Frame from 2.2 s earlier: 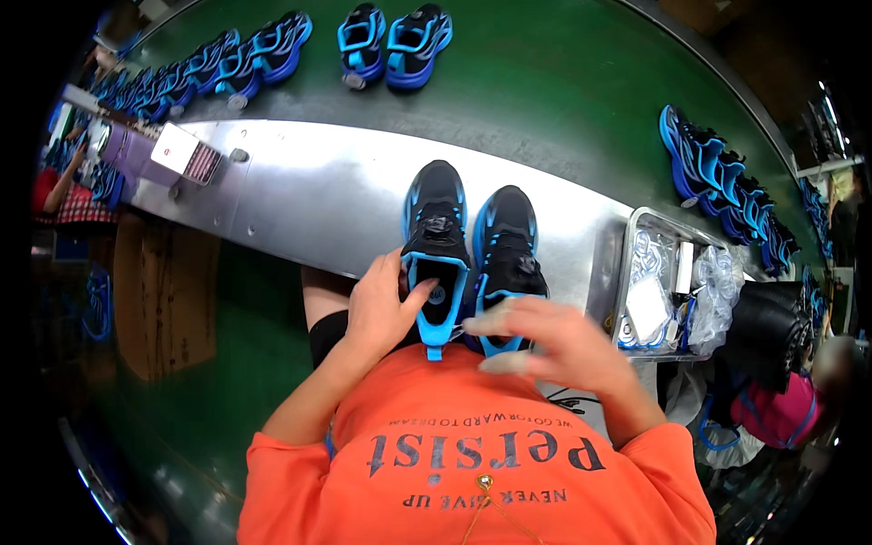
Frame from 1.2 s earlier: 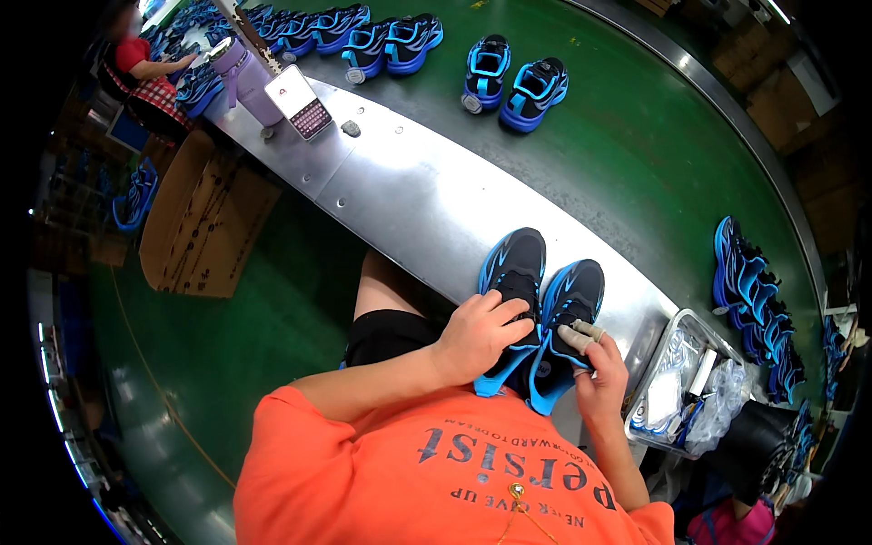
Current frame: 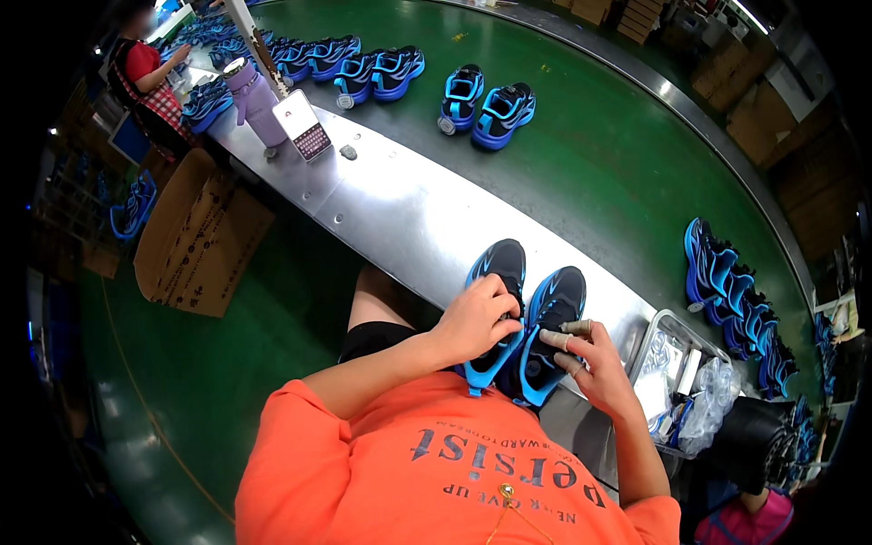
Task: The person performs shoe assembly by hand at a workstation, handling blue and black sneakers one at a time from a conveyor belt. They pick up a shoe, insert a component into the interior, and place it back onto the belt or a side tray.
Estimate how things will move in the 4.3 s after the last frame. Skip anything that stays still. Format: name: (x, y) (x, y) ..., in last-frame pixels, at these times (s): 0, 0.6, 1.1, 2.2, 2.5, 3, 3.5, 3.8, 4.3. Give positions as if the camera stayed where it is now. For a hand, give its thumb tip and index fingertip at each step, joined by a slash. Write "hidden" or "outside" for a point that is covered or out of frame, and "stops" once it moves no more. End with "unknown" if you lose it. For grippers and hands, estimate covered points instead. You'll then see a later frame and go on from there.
black and blue sneaker: (492, 308) (500, 310) (507, 314) (532, 322) stops
black and blue sneaker: (550, 334) (555, 335) (556, 338) (567, 340) stops
left hand: (515, 331)/(516, 318) (514, 338)/(527, 317) (517, 342)/(532, 319) (513, 347)/(532, 319) (518, 343)/(529, 319) (518, 343)/(527, 322) (513, 341)/(532, 314) (511, 334)/(529, 306) (494, 337)/(501, 329)
right hand: (558, 361)/(547, 337) (554, 367)/(553, 337) (563, 369)/(560, 338) (556, 371)/(556, 342) (556, 370)/(552, 340) (554, 370)/(555, 348) (566, 348)/(573, 317) (566, 344)/(567, 318) (559, 368)/(556, 337)

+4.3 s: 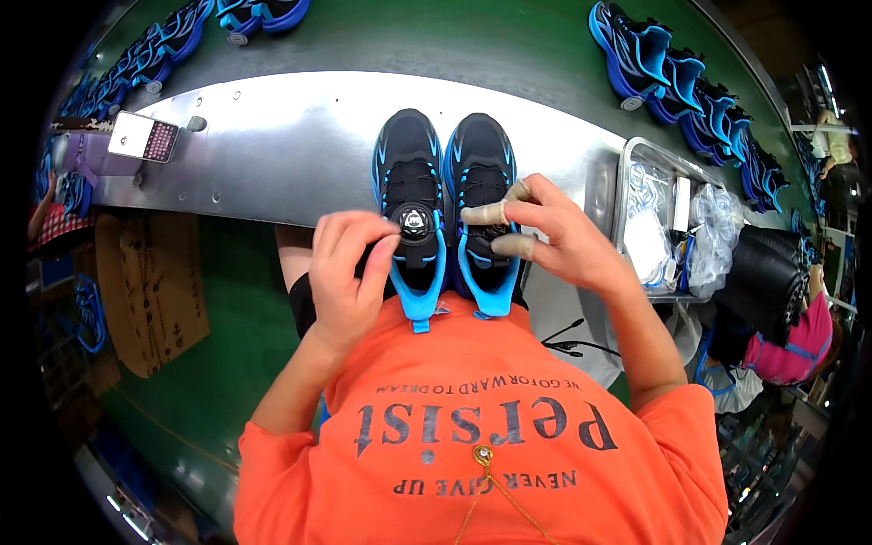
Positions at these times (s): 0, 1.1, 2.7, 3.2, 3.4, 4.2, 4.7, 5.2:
black and blue sneaker: (410, 208) (411, 206) outside stops
black and blue sneaker: (484, 211) (482, 215) outside stops
black and blue sneaker: (624, 54) (624, 54) (431, 192) (432, 228) (432, 231) (455, 221) (484, 224) (486, 220)
black and blue sneaker: (672, 82) (672, 82) (535, 222) (532, 230) (540, 234) (543, 227) (573, 236) (562, 227)
left hand: (393, 244)/(397, 231) (472, 290)/(474, 264) (420, 230)/(395, 174) (436, 258)/(451, 239) (432, 257)/(450, 227) (457, 274)/(469, 249) (452, 273)/(456, 244) (442, 242)/(444, 227)
right hand: (499, 247)/(479, 209) (482, 246)/(472, 212) (505, 323)/(484, 273) (537, 255)/(500, 227) (542, 250)/(515, 208) (523, 276)/(511, 260) (511, 251)/(495, 223) (500, 240)/(495, 211)

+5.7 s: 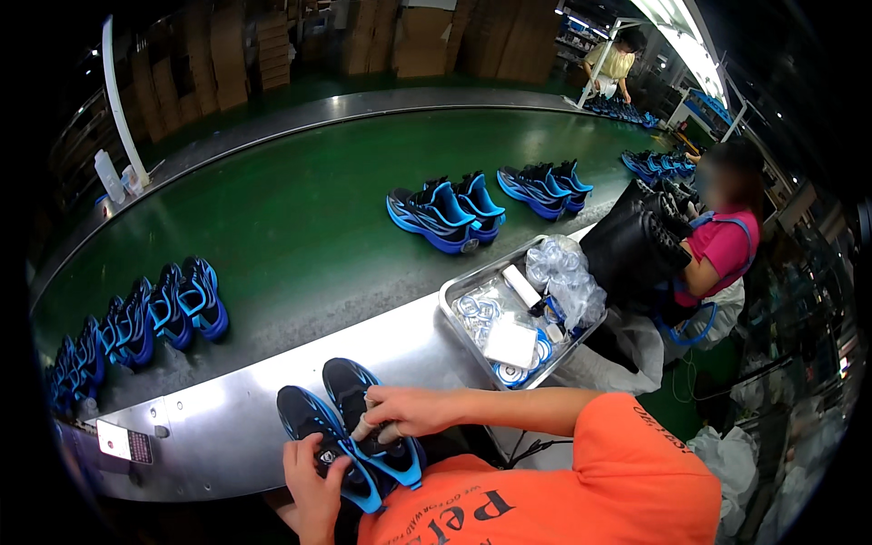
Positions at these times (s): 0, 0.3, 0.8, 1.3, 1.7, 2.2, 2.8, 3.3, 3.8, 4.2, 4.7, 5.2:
black and blue sneaker: (322, 444) (324, 441) (323, 450) (325, 446) (324, 445) (325, 446) (325, 446) (325, 448) (324, 434) (205, 301) (188, 313) (188, 313)
black and blue sneaker: (369, 418) (373, 416) (370, 422) (375, 420) (371, 421) (371, 421) (369, 422) (370, 421) (375, 414) (245, 293) (236, 286) (258, 315)
black and blue sneaker: (431, 218) (431, 218) (431, 218) (431, 218) (431, 218) (431, 218) (431, 218) (431, 218) (431, 218) (431, 218) (378, 246) (355, 391)
black and blue sneaker: (473, 207) (473, 207) (473, 207) (473, 207) (473, 207) (473, 207) (473, 207) (473, 207) (473, 207) (473, 207) (411, 235) (390, 342)
left hand: (336, 459)/(319, 435) (347, 450)/(328, 431) (342, 460)/(327, 439) (344, 457)/(331, 435) (343, 456)/(330, 436) (342, 455)/(329, 436) (342, 453)/(326, 433) (338, 461)/(325, 437) (396, 460)/(392, 460) (237, 297)/(231, 293) (300, 400)/(296, 391) (258, 335)/(254, 330)
right hand: (379, 448)/(364, 433) (388, 437)/(364, 422) (387, 437)/(361, 422) (392, 435)/(366, 416) (380, 437)/(367, 417) (381, 441)/(362, 420) (378, 440)/(366, 417) (369, 415)/(356, 410) (385, 405)/(377, 390) (424, 284)/(417, 255) (392, 245)/(403, 239) (437, 413)/(431, 396)

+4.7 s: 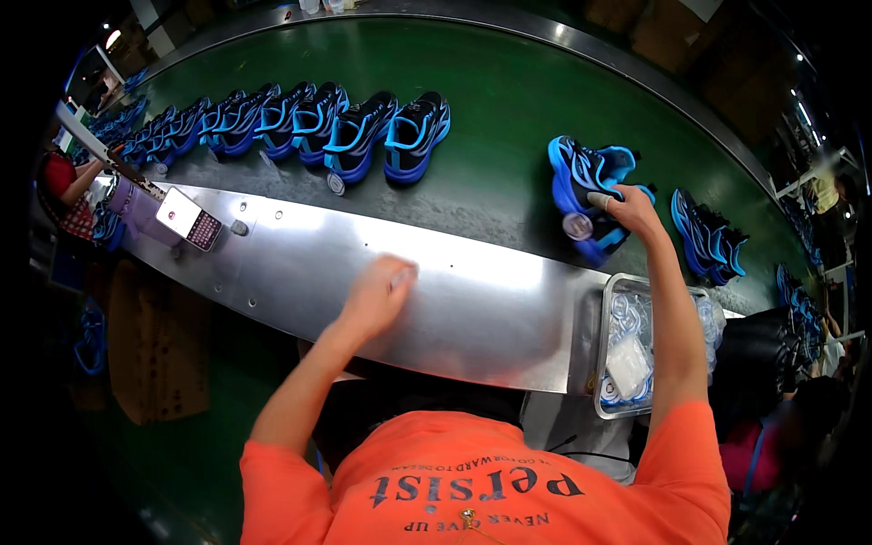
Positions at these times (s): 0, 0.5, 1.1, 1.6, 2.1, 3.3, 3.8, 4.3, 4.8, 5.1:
black and blue sneaker: (416, 136) (422, 177) (385, 302) (386, 300) (385, 220) (375, 143) stops
black and blue sneaker: (578, 191) (480, 316) (477, 364) (477, 364) (477, 364) (459, 351) (455, 345) (452, 344) (459, 342) (459, 342)
black and blue sneaker: (616, 204) (552, 297) (523, 320) (523, 320) (523, 320) (519, 358) (527, 355) (521, 358) (531, 359) (531, 355)
left hand: (409, 281)/(410, 269) (409, 195)/(408, 188) (413, 378)/(410, 365) (416, 379)/(412, 366) (390, 275)/(388, 256) (460, 389)/(477, 360) (432, 396)/(460, 382) (433, 383)/(456, 365) (444, 369)/(448, 336) (460, 373)/(461, 362)
right hand: (592, 200)/(601, 200) (537, 389)/(541, 367) (405, 326)/(374, 303) (398, 327)/(378, 304) (483, 278)/(473, 254) (536, 377)/(515, 349) (514, 390)/(506, 373) (498, 399)/(498, 387) (502, 386)/(491, 362) (507, 376)/(499, 357)

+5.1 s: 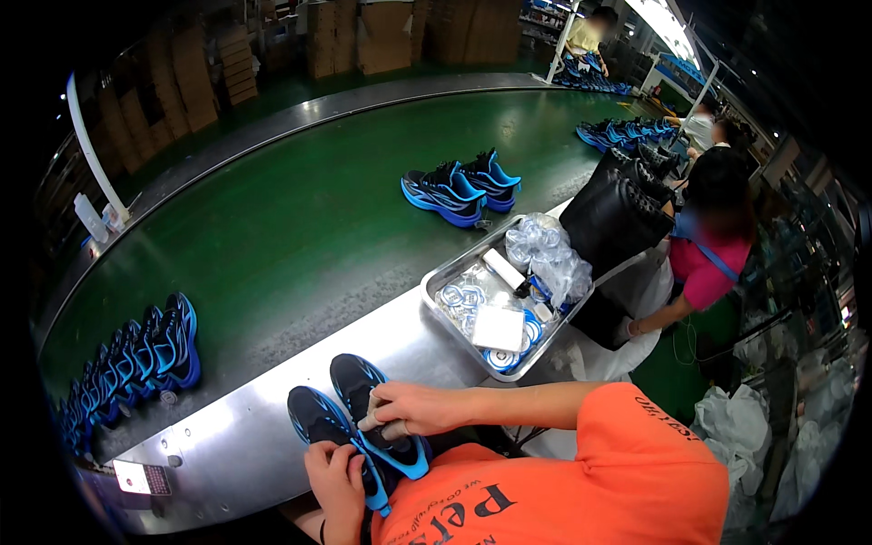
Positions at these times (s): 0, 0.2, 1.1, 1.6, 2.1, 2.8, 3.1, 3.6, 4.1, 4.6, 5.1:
black and blue sneaker: (331, 441) (329, 437) (311, 456) (313, 452) (314, 447) (315, 442) (312, 441) (304, 445) (297, 449) (298, 453) (304, 453)
left hand: (360, 460)/(351, 452) (361, 459)/(353, 449) (363, 457)/(352, 436) (358, 456)/(343, 426) (359, 457)/(345, 432) (358, 452)/(345, 432) (359, 447)/(339, 426) (349, 449)/(332, 423) (351, 452)/(339, 423) (348, 454)/(333, 429) (372, 486)/(370, 484)
right hand: (384, 437)/(365, 430) (385, 432)/(364, 419) (396, 429)/(375, 417) (397, 435)/(379, 421) (397, 428)/(375, 413) (393, 430)/(375, 413) (391, 429)/(379, 409) (383, 405)/(368, 393) (380, 409)/(368, 403) (365, 415)/(349, 411) (348, 455)/(336, 440)

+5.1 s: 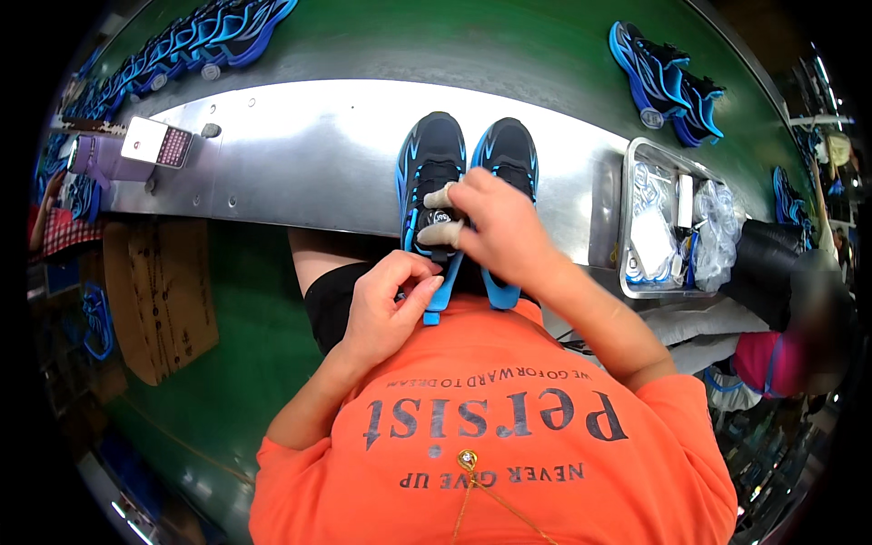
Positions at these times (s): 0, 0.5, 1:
black and blue sneaker: (433, 211) (436, 202) (440, 191)
left hand: (429, 284)/(428, 280) (479, 303)/(486, 264) (493, 261)/(473, 261)
right hand: (438, 233)/(438, 206) (507, 239)/(502, 207) (511, 229)/(505, 198)

